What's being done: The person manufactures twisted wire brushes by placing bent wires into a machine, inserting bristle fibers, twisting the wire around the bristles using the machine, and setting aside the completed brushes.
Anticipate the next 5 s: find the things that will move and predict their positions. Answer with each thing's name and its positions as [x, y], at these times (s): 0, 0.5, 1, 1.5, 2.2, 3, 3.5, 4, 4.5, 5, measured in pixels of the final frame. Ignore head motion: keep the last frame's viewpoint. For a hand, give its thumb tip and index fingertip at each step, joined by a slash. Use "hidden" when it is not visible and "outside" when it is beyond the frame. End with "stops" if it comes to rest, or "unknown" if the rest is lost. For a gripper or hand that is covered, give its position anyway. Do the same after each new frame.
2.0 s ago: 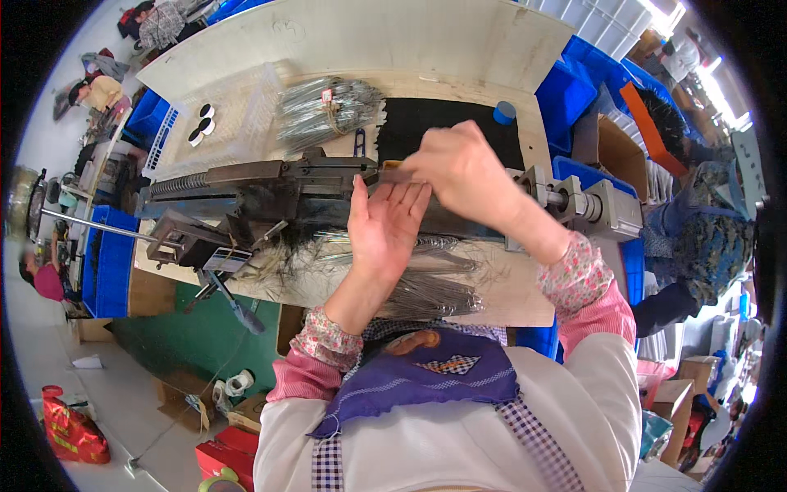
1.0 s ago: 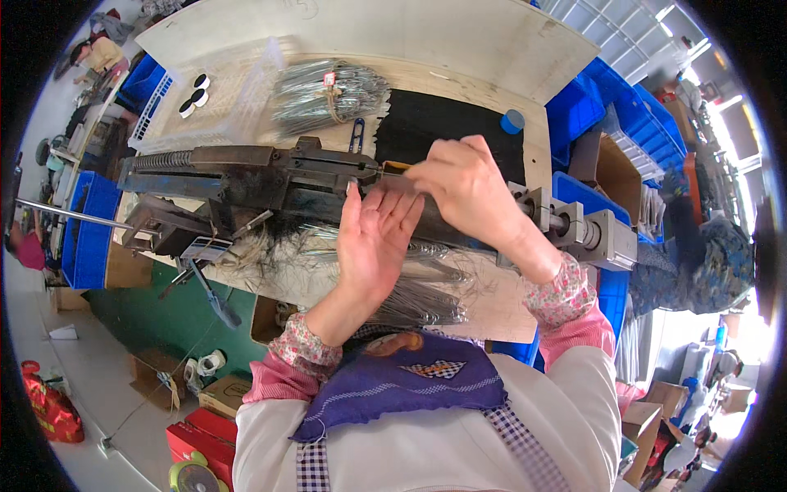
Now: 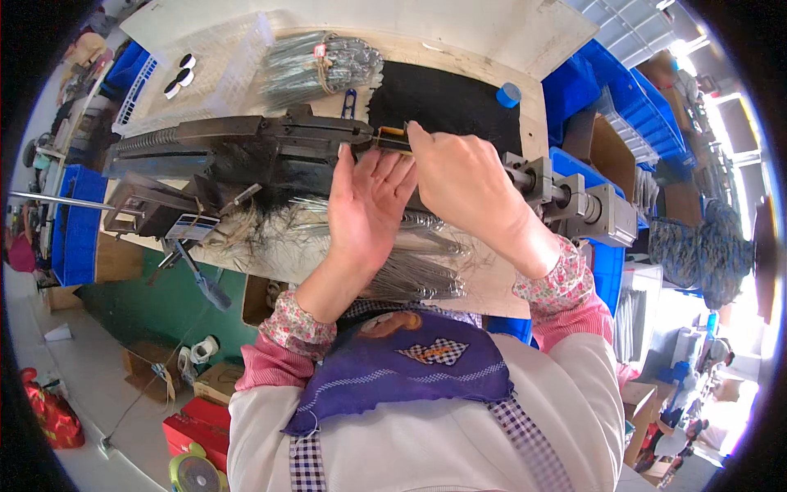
small grey metal scraper plate: [407, 130] hidden hidden hidden hidden [430, 198] [426, 212] [423, 225] [457, 168] [395, 144]
yellow bristle holder: [391, 138] [389, 151] [447, 181] [447, 181] [447, 181] [447, 181] [447, 181] [447, 181] [447, 181] hidden
white clamp lever handle: hidden hidden [378, 204] [378, 204] [378, 204] [287, 177] [292, 189] stops
blue dispenser lever: [209, 289] [209, 289] [209, 289] [170, 288] [205, 298] stops
looped brush wire: [437, 156] [437, 156] [437, 156] [437, 156] [437, 156] [412, 173] [419, 122] stops
looped brush wire: hidden hidden hidden hidden hidden hidden hidden [406, 220] [464, 171] [387, 142]
left hand: [341, 147]/[392, 148] [356, 140]/[394, 148] [384, 243]/[411, 223] [184, 308]/[150, 303] [380, 263]/[386, 262] [227, 209]/[249, 197] [389, 240]/[389, 231] [386, 248]/[405, 194] [444, 168]/[439, 162] [357, 187]/[361, 191]
right hand: [430, 163]/[422, 130] [445, 193]/[442, 177] [454, 253]/[456, 246] [474, 257]/[478, 254] [497, 233]/[500, 218] [458, 180]/[453, 171] [423, 188]/[425, 171] [424, 228]/[424, 218] [465, 164]/[475, 154] [401, 147]/[399, 134]

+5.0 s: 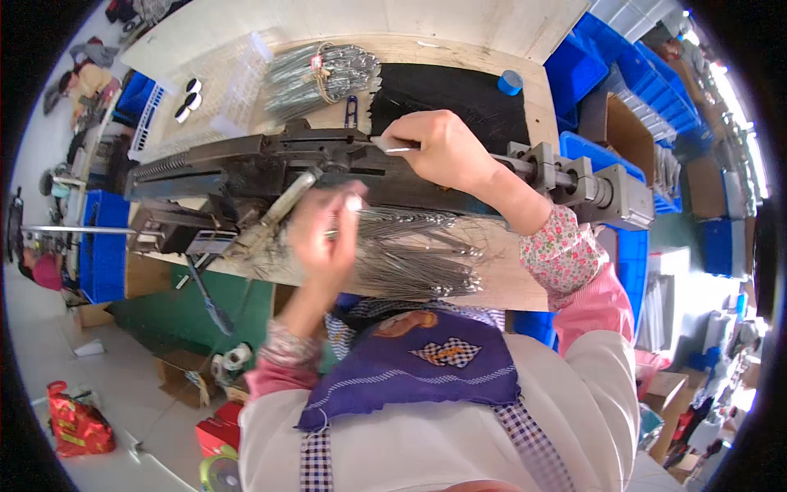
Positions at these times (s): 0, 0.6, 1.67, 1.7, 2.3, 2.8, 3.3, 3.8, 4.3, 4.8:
small grey metal scraper plate: [391, 144] [376, 145] [452, 187] [451, 186] [453, 237] [410, 129] [407, 104] [409, 143] [390, 148] [403, 136]
yellow bristle holder: hidden hidden [442, 190] [443, 189] [458, 252] [395, 150] [412, 144] [391, 147] [384, 141] [393, 143]
white clamp lever handle: [288, 199] [360, 200] [370, 203] stops
looped brush wire: [373, 143] [412, 147] [404, 149] stops
tuft of black bristles: hidden hidden [262, 213] [262, 211] [429, 148] [408, 146] [412, 144] [394, 151] stops
left hand: [355, 189]/[361, 192] [382, 201]/[371, 186] [254, 214]/[271, 216] [254, 215]/[270, 217] [434, 150]/[441, 171] [410, 153]/[421, 164] [371, 141]/[441, 140] [349, 155]/[425, 144] [342, 150]/[403, 142] [339, 149]/[400, 137]
right hand: [397, 145]/[395, 133] [392, 153]/[387, 140] [449, 188]/[453, 176] [450, 187]/[452, 175] [466, 231]/[469, 218] [423, 147]/[404, 139] [426, 127]/[413, 116] [433, 140]/[423, 135] [428, 151]/[414, 146] [428, 136]/[418, 131]

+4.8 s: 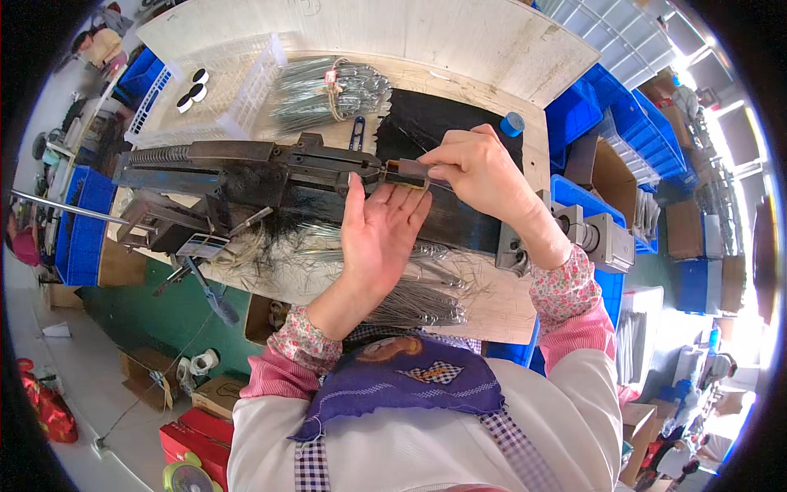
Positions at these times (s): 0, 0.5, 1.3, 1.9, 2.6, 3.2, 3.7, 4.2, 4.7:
small grey metal scraper plate: [413, 169] [414, 170] [420, 161] hidden hidden [444, 310] [437, 202] [438, 178] hidden
yellow bristle holder: [405, 175] [405, 176] [401, 182] [411, 179] [401, 267] stops
white clamp lever handle: [376, 231] [376, 231] [376, 231] [376, 231] [376, 231] [376, 231] [387, 225] [297, 219] [297, 219]
blue dispenser lever: [219, 305] [219, 305] [219, 305] [219, 305] [188, 292] [207, 316] stops
looped brush wire: [433, 183] [433, 183] [433, 183] [433, 183] [433, 183] [433, 183] [426, 189] [420, 149] hidden
tuft of black bristles: [405, 178] [404, 181] [407, 181] [425, 180] [425, 180] [425, 180] [411, 185] [405, 136] hidden
left hand: [352, 174]/[411, 169] [351, 175]/[412, 171] [346, 180]/[396, 193] [383, 171]/[409, 181] [201, 313]/[159, 302] [400, 306]/[403, 270] [395, 228]/[405, 247] [311, 279]/[328, 287] [459, 209]/[446, 211]
right hand: [437, 172]/[428, 165] [437, 172]/[430, 164] [441, 179]/[442, 162] [446, 237]/[445, 218] [434, 286]/[440, 276] [448, 297]/[440, 279] [452, 199]/[441, 182] [448, 184]/[443, 181] [473, 205]/[473, 186]

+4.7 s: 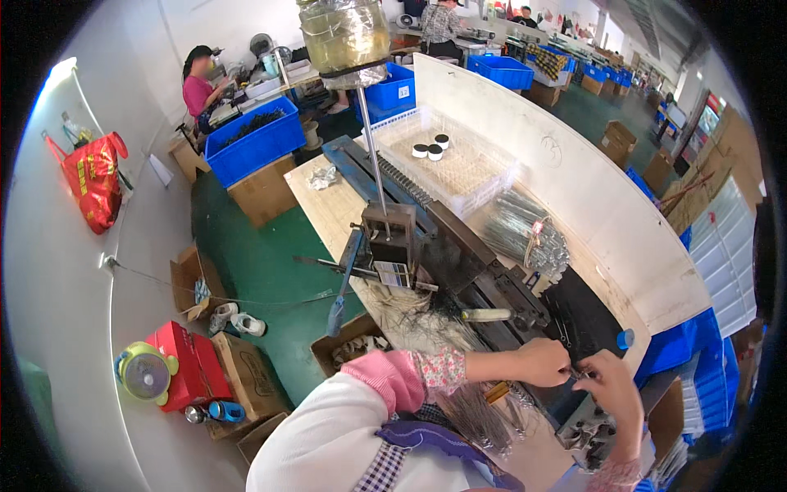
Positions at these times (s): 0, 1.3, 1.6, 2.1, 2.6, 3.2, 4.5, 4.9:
small grey metal scraper plate: hidden [551, 325] [509, 406] [493, 399] [539, 375] [602, 333] [555, 327] [561, 331]
yellow bristle holder: [497, 392] [497, 392] [497, 392] [491, 391] [536, 367] [592, 341] [549, 335] [551, 333]
white clamp lever handle: [487, 315] [510, 345] [519, 356] stops
looped brush wire: [575, 373] [546, 322] [568, 349] stops
tuft of black bristles: hidden hidden hidden hidden [508, 329] [561, 336] stops
left hand: [564, 376]/[554, 373] [492, 361]/[493, 340] [322, 289]/[305, 273] [410, 284]/[418, 298] [494, 329]/[495, 342] [551, 335]/[549, 347] [525, 315]/[552, 336] [534, 312]/[559, 335]
right hand: [576, 378]/[584, 365] [552, 338]/[553, 328] [516, 406]/[519, 391] [498, 395]/[506, 399] [538, 372]/[551, 370] [597, 354]/[601, 343] [565, 339]/[565, 331] [571, 346]/[571, 339]

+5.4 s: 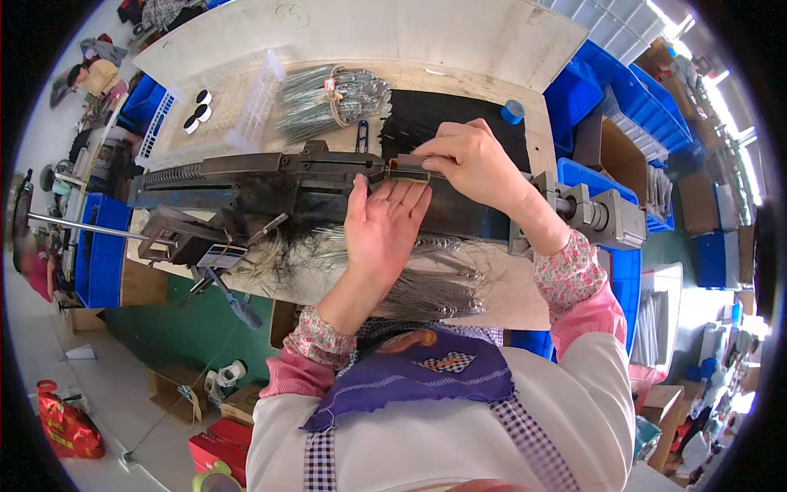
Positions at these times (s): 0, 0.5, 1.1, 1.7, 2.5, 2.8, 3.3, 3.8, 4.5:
small grey metal scraper plate: [411, 161] [413, 161] [449, 227] [473, 276] hidden hidden hidden [419, 156] [422, 155]
yellow bristle holder: [408, 171] [408, 168] [399, 165] [439, 195] [447, 196] stops
white clamp lever handle: [381, 229] [381, 229] [381, 229] [381, 229] [381, 229] [381, 229] [411, 215] [314, 220] [341, 220]
blue dispenser lever: [243, 311] [243, 311] [243, 311] [243, 311] [208, 304] [231, 320] stops
looped brush wire: [435, 176] [435, 176] [435, 176] [435, 176] [435, 176] [435, 176] [443, 169] [410, 139] hidden
tuft of black bristles: [408, 175] [410, 171] [401, 172] [422, 177] [422, 177] [422, 177] [425, 161] [396, 133] hidden
left hand: [356, 176]/[407, 168] [355, 173]/[408, 167] [352, 171]/[397, 179] [421, 193]/[432, 190] [226, 315]/[192, 312] [457, 292]/[447, 238] [421, 216]/[428, 227] [337, 291]/[349, 296] [392, 167]/[391, 167]
right hand: [430, 160]/[422, 155] [435, 164]/[425, 158] [433, 183]/[431, 161] [482, 281]/[479, 268] [542, 254]/[544, 247] [491, 241]/[488, 234] [476, 180]/[461, 170] [441, 169]/[443, 163] [423, 168]/[425, 156]

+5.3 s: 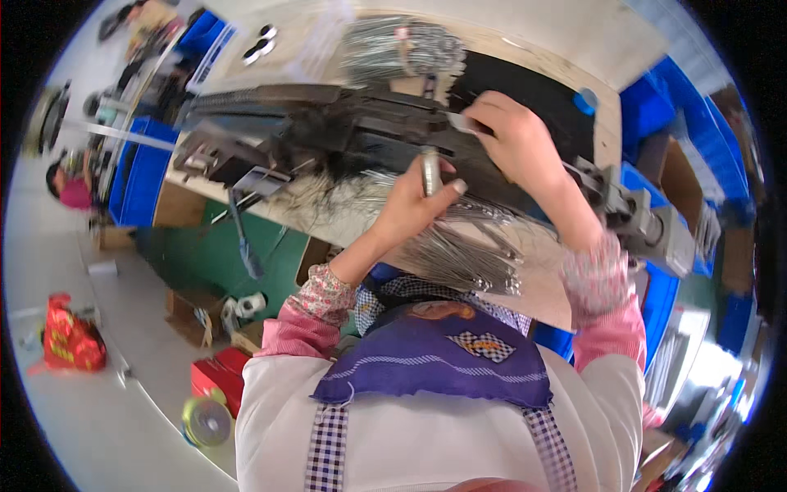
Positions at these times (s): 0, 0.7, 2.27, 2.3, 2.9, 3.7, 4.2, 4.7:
small grey metal scraper plate: [461, 122] hidden [533, 98] [517, 92] [494, 110] [479, 130] [486, 117] [482, 132]
yellow bristle holder: [509, 172] [510, 175] [535, 117] [522, 110] [486, 139] [474, 135] stops
looped brush wire: [457, 124] [502, 146] stops
left hand: [444, 184]/[436, 176] [309, 182]/[323, 185] [480, 138]/[488, 156] [481, 138]/[489, 155] [459, 124]/[504, 142] [424, 127]/[481, 130] [422, 123]/[483, 131] [418, 122]/[480, 130]
right hand: [474, 137]/[470, 124] [515, 176]/[524, 171] [549, 117]/[551, 109] [534, 116]/[532, 107] [495, 129]/[486, 122] [503, 138]/[497, 129] stops

